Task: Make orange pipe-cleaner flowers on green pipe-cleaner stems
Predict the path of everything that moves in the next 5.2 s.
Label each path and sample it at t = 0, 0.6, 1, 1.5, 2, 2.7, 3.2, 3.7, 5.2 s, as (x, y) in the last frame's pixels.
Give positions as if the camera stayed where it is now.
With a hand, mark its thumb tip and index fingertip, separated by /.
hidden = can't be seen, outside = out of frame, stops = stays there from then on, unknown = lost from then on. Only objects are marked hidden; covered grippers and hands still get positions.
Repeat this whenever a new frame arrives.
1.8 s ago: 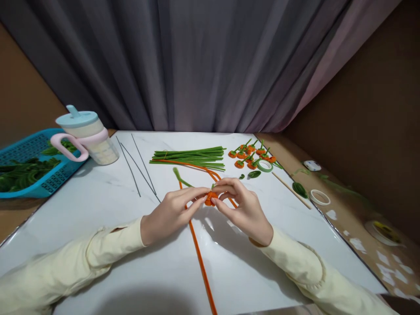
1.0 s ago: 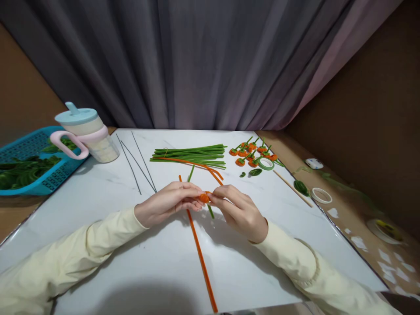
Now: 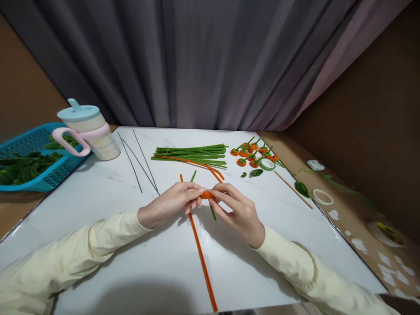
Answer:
orange pipe-cleaner flower with green stem: (207, 195) (207, 194) (208, 197) (208, 205) (208, 205) (206, 212) (206, 215) (209, 212) (211, 198)
left hand: (207, 187)/(205, 203) (206, 199)/(213, 193) (204, 200)/(205, 200) (202, 207)/(201, 208) (202, 209)/(204, 209) (202, 215)/(202, 216) (207, 219)/(200, 221) (205, 214)/(204, 218) (204, 202)/(202, 194)
right hand: (215, 199)/(206, 194) (214, 198)/(208, 194) (213, 199)/(211, 199) (213, 207)/(211, 209) (213, 211)/(207, 208) (210, 215)/(209, 216) (211, 214)/(209, 219) (210, 214)/(207, 215) (219, 202)/(208, 199)

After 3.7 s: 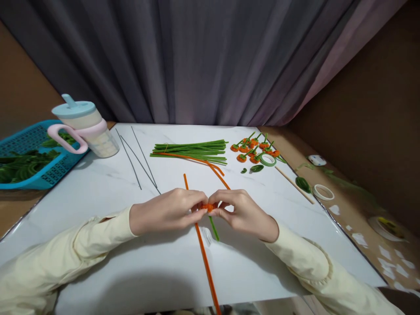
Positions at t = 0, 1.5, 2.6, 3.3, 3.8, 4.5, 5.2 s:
orange pipe-cleaner flower with green stem: (209, 208) (210, 194) (201, 197) (200, 197) (202, 199) stops
left hand: (204, 210)/(203, 214) (203, 198)/(201, 190) (202, 199)/(199, 192) (198, 201)/(202, 192) (201, 201)/(206, 197) (199, 199)/(202, 195) (199, 200)/(202, 196)
right hand: (210, 210)/(207, 211) (219, 198)/(208, 195) (205, 200)/(204, 198) (202, 201)/(201, 201) stops

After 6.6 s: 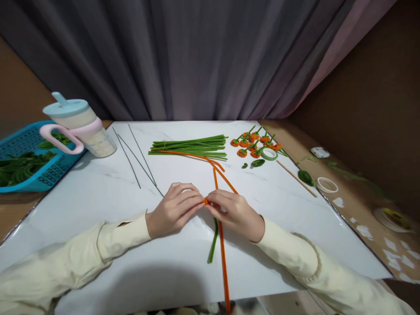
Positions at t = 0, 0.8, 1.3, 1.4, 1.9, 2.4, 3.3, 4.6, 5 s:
left hand: (199, 205)/(206, 201) (195, 207)/(205, 203) (195, 207)/(206, 206) (198, 206)/(205, 204) (200, 203)/(204, 189) (199, 204)/(204, 191) (206, 215)/(213, 203) (198, 186)/(208, 196) (203, 195)/(206, 196)
right hand: (207, 205)/(205, 206) (206, 204)/(204, 206) (205, 206)/(203, 209) (205, 205)/(203, 209) (207, 197)/(203, 197) (208, 193)/(202, 193) (214, 206)/(208, 208) (208, 204)/(207, 202) (210, 198)/(208, 198)

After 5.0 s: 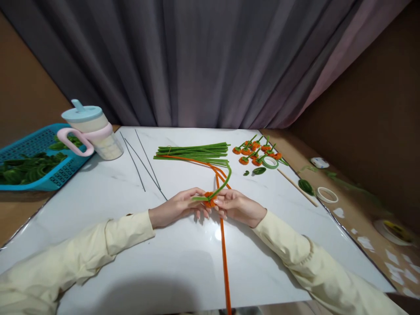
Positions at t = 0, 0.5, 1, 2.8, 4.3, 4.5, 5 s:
orange pipe-cleaner flower with green stem: (209, 200) (206, 198) (198, 187) (195, 185) (197, 187) (204, 187) (195, 173)
long orange pipe cleaner: (223, 242) (223, 242) (221, 244) (248, 197) stops
thin wooden stick: (297, 187) (297, 187) (297, 187) hidden hidden hidden (255, 208)
left hand: (207, 199)/(209, 201) (205, 195)/(205, 197) (195, 185)/(198, 183) (193, 184)/(196, 183) (195, 187)/(199, 184) (202, 183)/(208, 179) (193, 186)/(198, 167)
right hand: (214, 203)/(212, 202) (210, 205)/(209, 200) (221, 191)/(221, 186) (287, 162)/(291, 163) unknown

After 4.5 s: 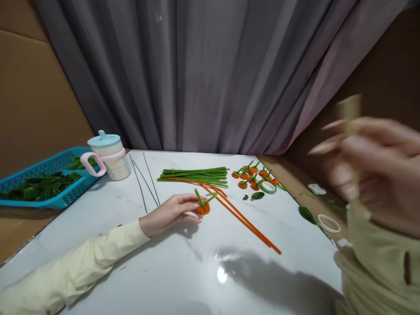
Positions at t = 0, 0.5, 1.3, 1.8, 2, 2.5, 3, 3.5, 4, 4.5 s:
orange pipe-cleaner flower with green stem: (203, 208) (195, 194) (198, 211) (197, 218) (197, 221) (194, 225) (194, 206) (194, 205) (193, 207) (196, 210)
thin wooden stick: hidden (240, 224) (252, 228) (222, 217) (217, 215) (223, 222) (220, 205) (231, 227) (222, 224) (209, 212)
left hand: (201, 204)/(207, 202) (193, 207)/(198, 189) (198, 209)/(202, 201) (197, 221)/(204, 212) (197, 222)/(202, 214) (195, 216)/(197, 217) (191, 214)/(200, 205) (192, 213)/(199, 203) (192, 211)/(197, 203) (198, 207)/(199, 203)
right hand: (345, 142)/(338, 128) (219, 203)/(209, 184) (217, 208)/(203, 194) (213, 223)/(203, 210) (217, 223)/(212, 220) (221, 228)/(221, 232) (219, 202)/(217, 202) (210, 206)/(196, 194) (206, 211)/(191, 204) (214, 218)/(202, 225)

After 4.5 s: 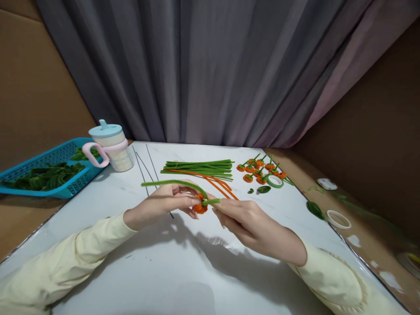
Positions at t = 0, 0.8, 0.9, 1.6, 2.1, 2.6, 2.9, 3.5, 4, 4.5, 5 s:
orange pipe-cleaner flower with green stem: (201, 205) (202, 203) (202, 204) (204, 209) (206, 207) (197, 200) (202, 219) (202, 227) (204, 222) stops
thin wooden stick: (217, 207) (216, 204) (217, 208) (218, 210) (219, 212) (222, 217) (225, 202) (237, 207) (243, 207) (229, 206) (216, 205)
left hand: (203, 201)/(204, 197) (205, 196)/(213, 197) (204, 191)/(211, 197) (203, 209)/(219, 201) (208, 207)/(216, 206) (202, 202)/(206, 198) (201, 212)/(211, 217) (203, 219)/(205, 229) (206, 217)/(207, 225) (206, 214)/(208, 221) (207, 216)/(209, 219)
right hand: (220, 213)/(208, 220) (218, 211)/(204, 210) (219, 213)/(204, 215) (222, 217)/(209, 222) (216, 212)/(210, 224) (219, 217)/(215, 199) (231, 206)/(222, 200) (218, 226)/(208, 222) (213, 222)/(217, 225) (219, 219)/(218, 220) (217, 218)/(211, 215)

